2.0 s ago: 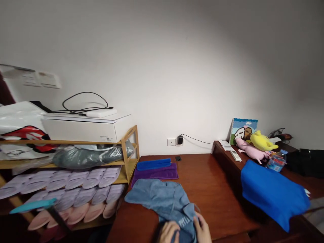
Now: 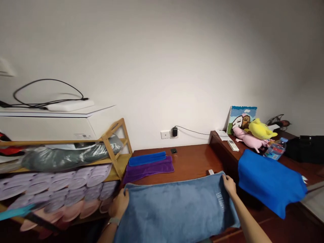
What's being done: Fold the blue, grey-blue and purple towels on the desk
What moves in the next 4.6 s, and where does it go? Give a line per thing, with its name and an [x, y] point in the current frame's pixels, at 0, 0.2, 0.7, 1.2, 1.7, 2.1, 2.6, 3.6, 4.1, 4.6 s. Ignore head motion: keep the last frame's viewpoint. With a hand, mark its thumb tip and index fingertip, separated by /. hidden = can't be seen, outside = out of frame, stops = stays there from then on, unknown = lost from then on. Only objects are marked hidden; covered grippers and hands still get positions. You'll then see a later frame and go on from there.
grey-blue towel: [175, 211] [176, 208] [176, 204] [177, 204] [176, 200] stops
purple towel: [149, 169] [149, 169] [149, 169] [149, 169] [149, 169] [149, 166] [151, 156] stops
folded blue towel: [147, 159] [147, 159] [147, 159] [147, 159] [147, 159] [147, 157] [150, 149] stops
right hand: [224, 173]/[222, 178] [222, 173]/[222, 176] [220, 171]/[221, 173] [219, 172]/[221, 172] [203, 175]/[203, 170] [203, 175]/[203, 169] [203, 174]/[203, 168] [160, 184]/[159, 178] [210, 173]/[211, 167] [200, 171]/[203, 165]

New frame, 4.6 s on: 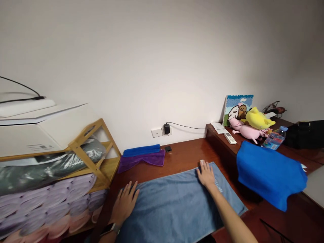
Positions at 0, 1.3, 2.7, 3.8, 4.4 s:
right hand: [197, 169]/[200, 163] [168, 205]/[169, 191] [214, 197]/[214, 186] [218, 189]/[217, 180] [201, 175]/[201, 168]

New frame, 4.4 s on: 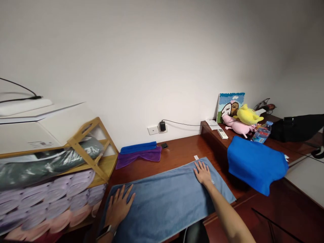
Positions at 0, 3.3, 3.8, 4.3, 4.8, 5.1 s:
grey-blue towel: [166, 202] [103, 242] [93, 232] [170, 202] [171, 190] [171, 189]
right hand: [195, 169]/[196, 163] [100, 188]/[103, 186] [169, 165]/[169, 161] [186, 161]/[187, 160] [185, 160]/[182, 160] [182, 160]/[179, 157]

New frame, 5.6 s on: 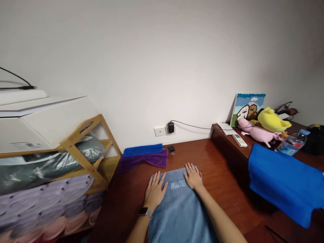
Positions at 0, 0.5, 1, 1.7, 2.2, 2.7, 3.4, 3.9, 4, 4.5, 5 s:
left hand: [166, 184]/[164, 174] [172, 190]/[171, 178] [163, 206]/[161, 192] [173, 222]/[172, 204] [177, 217]/[176, 201] [172, 230]/[173, 210] [167, 240]/[165, 219] [168, 238]/[162, 218] [166, 240]/[160, 219] [171, 206]/[169, 192] [160, 204]/[157, 190]
right hand: [184, 173]/[185, 165] [179, 184]/[179, 173] [192, 190]/[192, 178] [194, 209]/[194, 194] [182, 214]/[181, 198] [197, 216]/[196, 199] [194, 218]/[195, 202] [200, 213]/[200, 198] [203, 211]/[202, 196] [181, 199]/[179, 187] [194, 190]/[195, 178]

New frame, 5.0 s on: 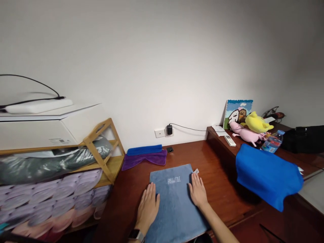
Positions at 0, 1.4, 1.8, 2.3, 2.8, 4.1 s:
left hand: [158, 195]/[156, 183] [155, 180]/[153, 172] [170, 190]/[170, 179] [157, 200]/[155, 188] [157, 220]/[155, 205] [175, 216]/[175, 201]
right hand: [188, 183]/[189, 174] [187, 171]/[189, 164] [174, 187]/[174, 177] [189, 188]/[189, 179] [197, 201]/[198, 190] [179, 213]/[178, 198]

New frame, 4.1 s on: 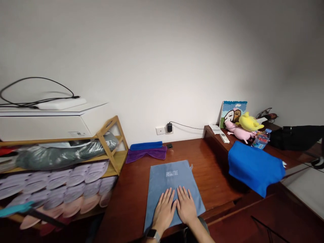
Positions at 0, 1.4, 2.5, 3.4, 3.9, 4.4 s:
left hand: [174, 202]/[174, 190] [177, 174]/[178, 165] [162, 170]/[161, 164] [154, 173]/[154, 166] [154, 172]/[154, 165] [163, 169]/[162, 162]
right hand: [177, 200]/[177, 188] [181, 167]/[181, 162] [181, 167]/[181, 162] [165, 169]/[166, 163] [185, 164]/[187, 159] [185, 164]/[186, 159]

